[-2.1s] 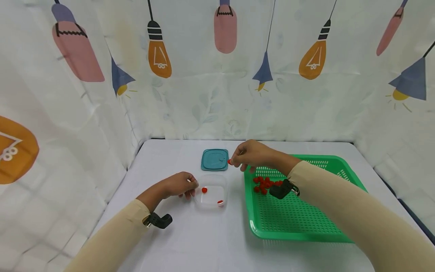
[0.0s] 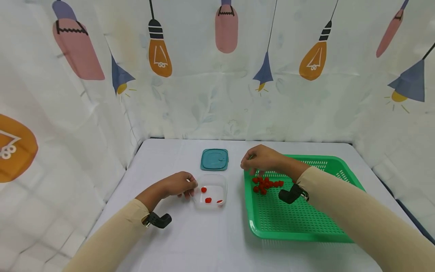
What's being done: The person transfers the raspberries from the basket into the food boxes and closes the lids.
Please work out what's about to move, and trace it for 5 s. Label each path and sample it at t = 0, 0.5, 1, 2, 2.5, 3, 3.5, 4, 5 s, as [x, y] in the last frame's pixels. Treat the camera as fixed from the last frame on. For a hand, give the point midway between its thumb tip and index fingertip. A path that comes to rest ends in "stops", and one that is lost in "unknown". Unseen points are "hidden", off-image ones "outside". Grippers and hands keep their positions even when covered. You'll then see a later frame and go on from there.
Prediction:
right hand: [237, 168] [246, 169] [255, 174] [261, 188] [261, 192] [260, 195] stops

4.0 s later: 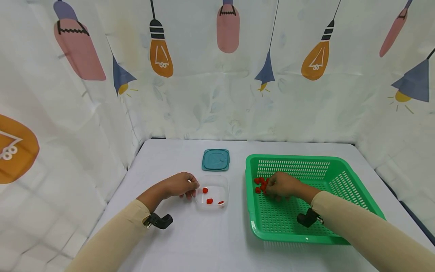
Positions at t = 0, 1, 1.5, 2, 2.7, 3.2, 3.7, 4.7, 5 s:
red raspberry: [265, 195] [264, 197] [264, 199] [263, 193] [262, 186] [260, 178] [257, 169] [242, 166] [234, 168]
right hand: [263, 195] [262, 197] [262, 200] [261, 200] [260, 188] [257, 178] [253, 172] [238, 170] [231, 171]

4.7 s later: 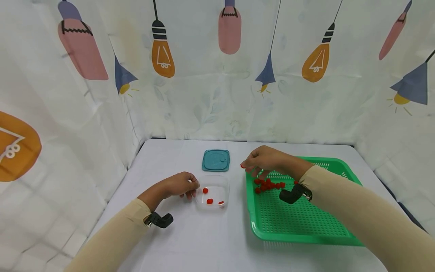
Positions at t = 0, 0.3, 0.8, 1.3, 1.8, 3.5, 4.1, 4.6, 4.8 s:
red raspberry: [243, 166] [235, 168] [225, 171] [214, 186] stops
right hand: [239, 170] [232, 171] [219, 174] [215, 174] [229, 172] [278, 180] [289, 183] [293, 184] [293, 185]

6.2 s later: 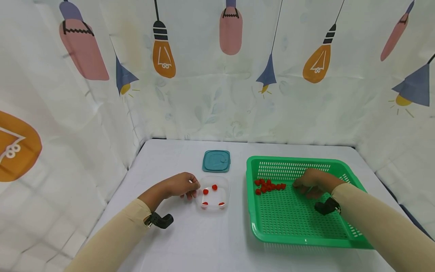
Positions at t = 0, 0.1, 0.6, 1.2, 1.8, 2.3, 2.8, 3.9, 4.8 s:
red raspberry: [296, 187] [295, 187] [292, 184] [285, 175] [276, 165] [266, 163] [252, 161] [227, 168] [205, 199]
right hand: [291, 188] [290, 188] [288, 186] [281, 177] [273, 168] [263, 166] [248, 164] [223, 172] [225, 169]

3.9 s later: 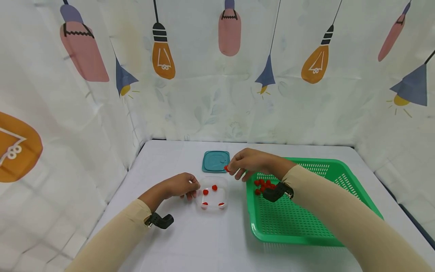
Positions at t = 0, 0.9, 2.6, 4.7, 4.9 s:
red raspberry: [227, 168] [205, 199] stops
right hand: [223, 172] [224, 169] [265, 177] [280, 184] [281, 186]

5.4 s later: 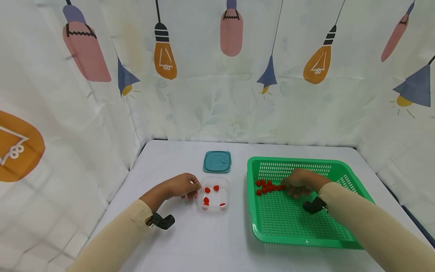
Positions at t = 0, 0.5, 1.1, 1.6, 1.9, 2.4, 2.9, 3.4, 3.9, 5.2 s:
red raspberry: [284, 187] [284, 188] [284, 186] [284, 181] [282, 179] [277, 174] [274, 169] [268, 166] [261, 162] [232, 165]
right hand: [279, 188] [279, 190] [280, 186] [279, 181] [277, 180] [272, 175] [270, 170] [264, 168] [256, 163] [227, 168]

